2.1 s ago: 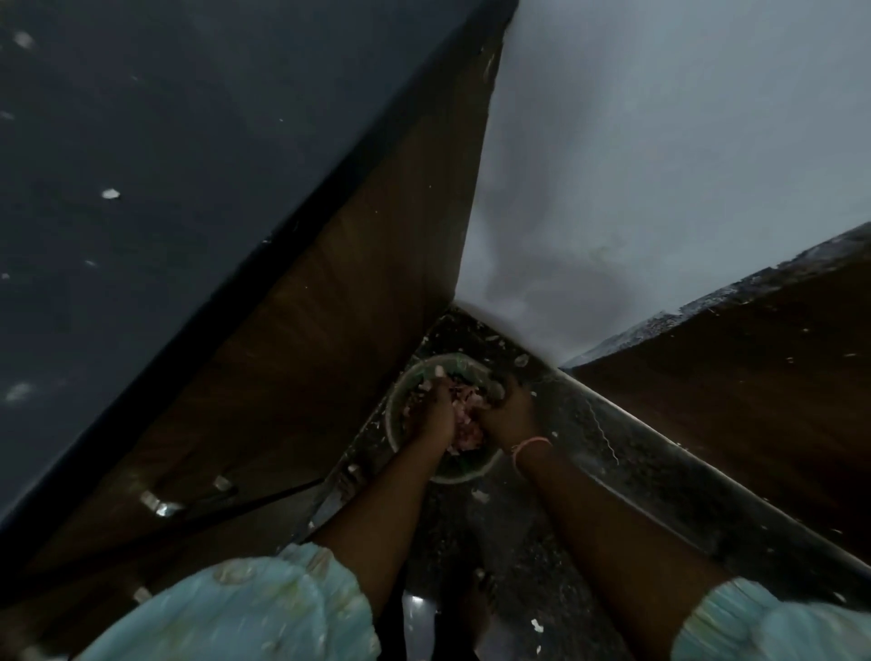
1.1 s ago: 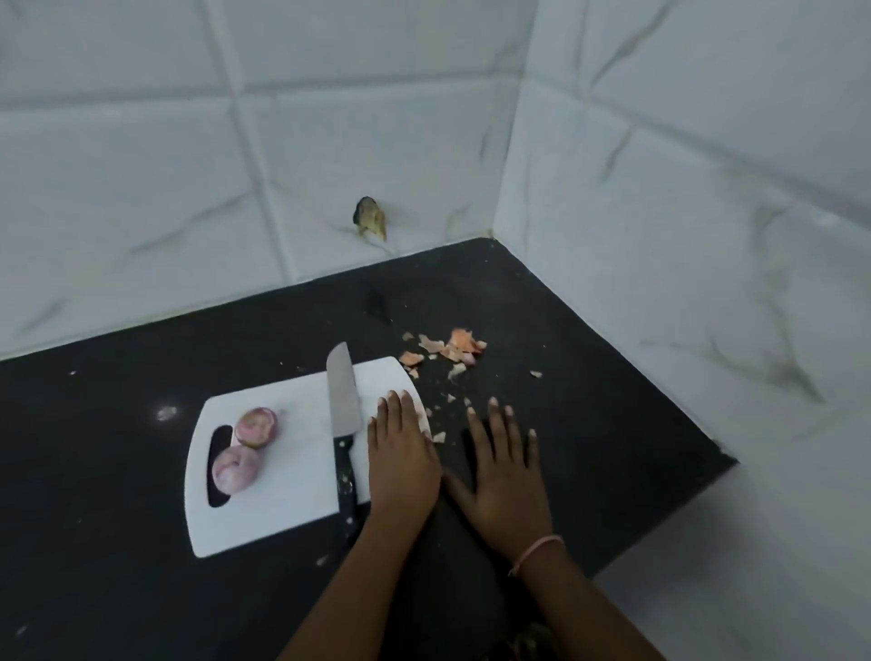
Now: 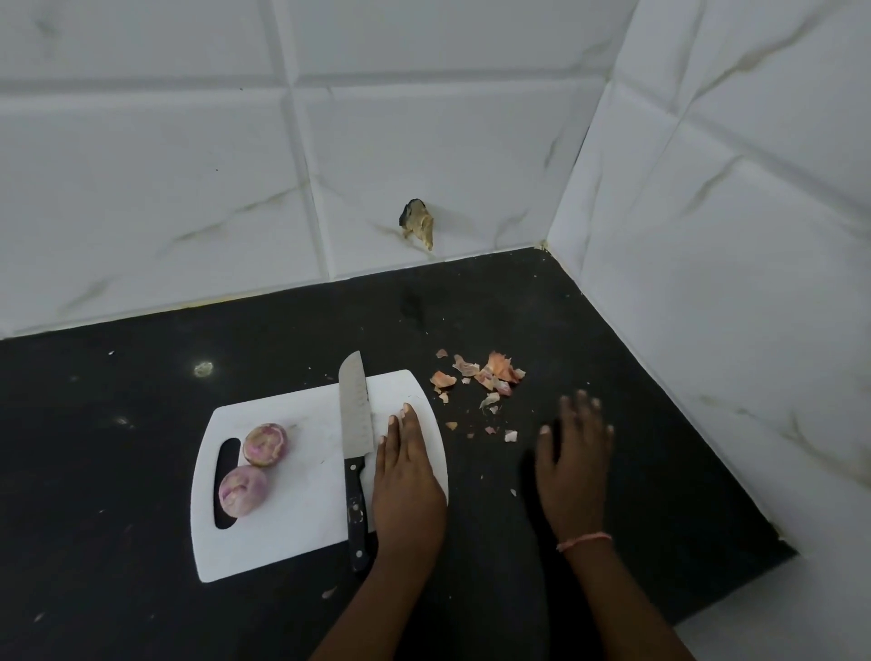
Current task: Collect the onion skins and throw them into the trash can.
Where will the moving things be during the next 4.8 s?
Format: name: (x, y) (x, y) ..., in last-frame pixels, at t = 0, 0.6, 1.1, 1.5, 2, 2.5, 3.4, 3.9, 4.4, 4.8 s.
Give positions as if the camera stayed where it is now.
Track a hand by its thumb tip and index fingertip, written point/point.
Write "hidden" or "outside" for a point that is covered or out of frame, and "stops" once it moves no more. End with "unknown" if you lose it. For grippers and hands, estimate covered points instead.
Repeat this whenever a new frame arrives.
pile of onion skins: (489, 373) (456, 379) (451, 415) (475, 416) (453, 417) (510, 505) outside outside outside outside
left hand: (424, 465)/(393, 405) (405, 453)/(389, 397) (406, 458)/(390, 399) (422, 424)/(423, 372) (445, 386)/(451, 346) (482, 438)/(484, 397) outside outside outside outside
right hand: (550, 426)/(565, 397) (495, 348)/(498, 324) (453, 407)/(444, 391) (470, 501)/(533, 412) (448, 423)/(446, 387) (491, 431)/(477, 414) outside outside outside outside

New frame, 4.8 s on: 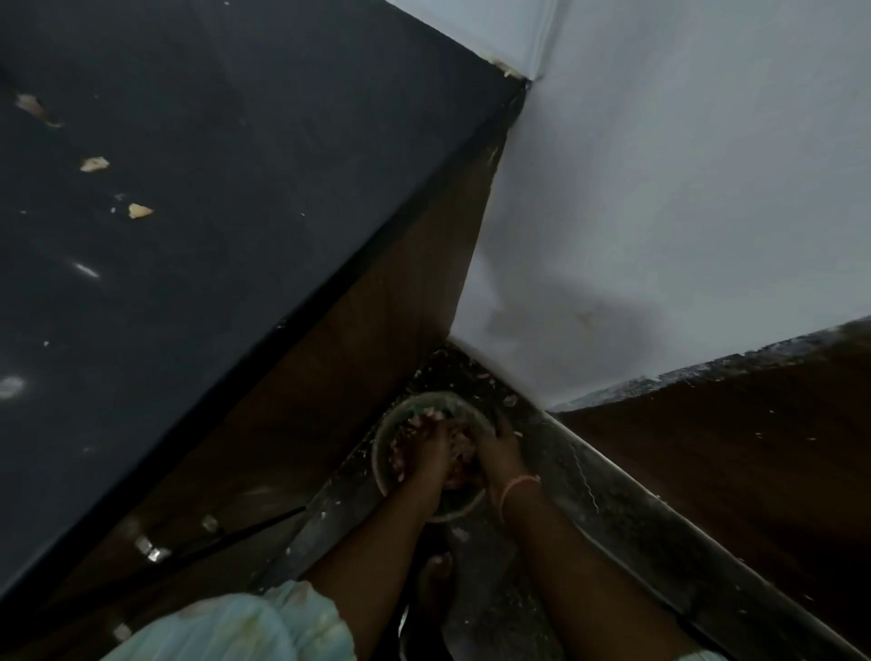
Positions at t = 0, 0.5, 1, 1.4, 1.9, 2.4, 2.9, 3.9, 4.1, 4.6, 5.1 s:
small onion skin scraps: (94, 165) (94, 165) (94, 165) (74, 165) (44, 164) (8, 164) (8, 168) (8, 168) (8, 168) (8, 168) (21, 178)
left hand: (454, 421)/(461, 429) (536, 115)/(563, 118) outside outside outside outside outside outside outside outside outside
right hand: (466, 424)/(467, 406) (550, 156)/(551, 137) (20, 234)/(96, 138) outside outside outside outside outside outside outside/(47, 115) outside

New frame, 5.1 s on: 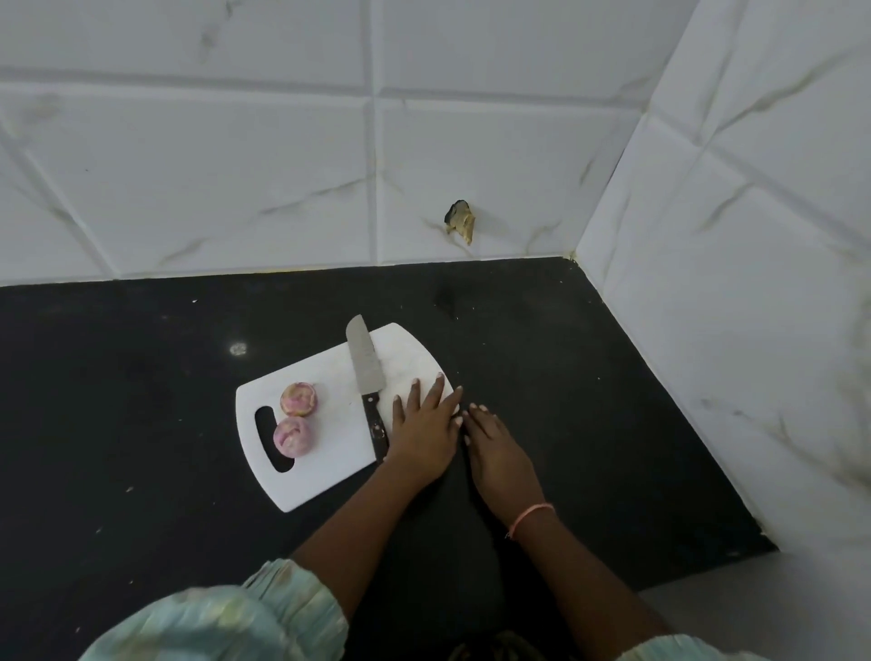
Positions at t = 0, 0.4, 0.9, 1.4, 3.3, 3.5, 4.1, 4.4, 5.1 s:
small onion skin scraps: (482, 438) (483, 443) hidden hidden outside hidden hidden hidden hidden
white cutting board: (343, 412) (345, 405) (345, 403) (381, 384) stops
left hand: (456, 414)/(458, 380) (432, 433)/(459, 405) (430, 438)/(458, 410) (432, 425)/(456, 416) unknown
right hand: (468, 434)/(465, 414) (499, 446)/(486, 424) (479, 455)/(465, 425) (481, 461)/(478, 462) outside outside unknown

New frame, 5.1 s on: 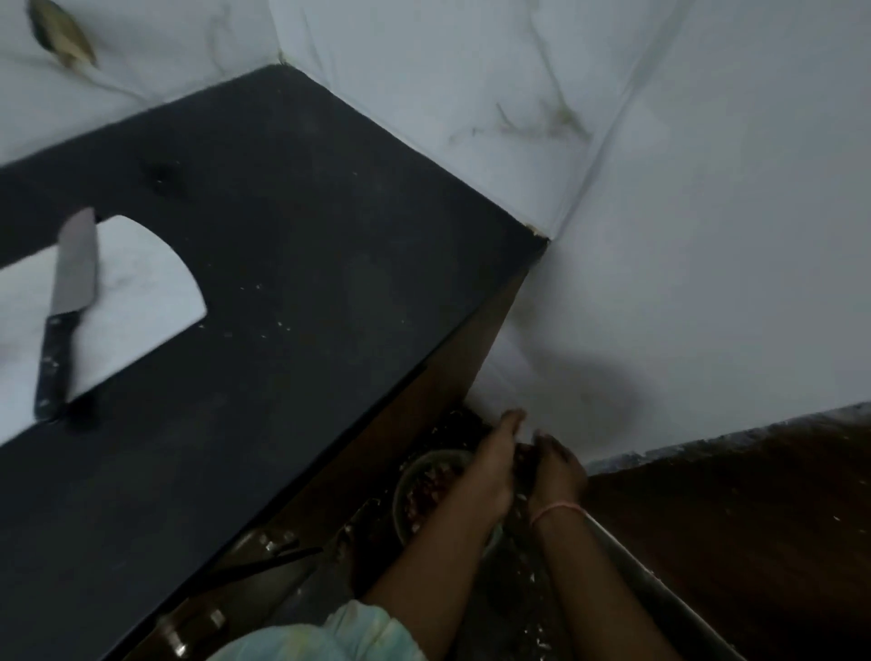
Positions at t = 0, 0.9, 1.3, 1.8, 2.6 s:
white cutting board: (75, 320) (33, 333) (30, 330) (30, 330) (34, 345)
black-handled knife: (65, 315) (65, 315) (59, 310) (73, 311) (141, 284)
left hand: (526, 404)/(537, 421) outside outside outside outside
right hand: (527, 433)/(528, 433) (109, 282)/(139, 245) (4, 349)/(36, 286) (35, 335)/(39, 270) (122, 300)/(121, 272)

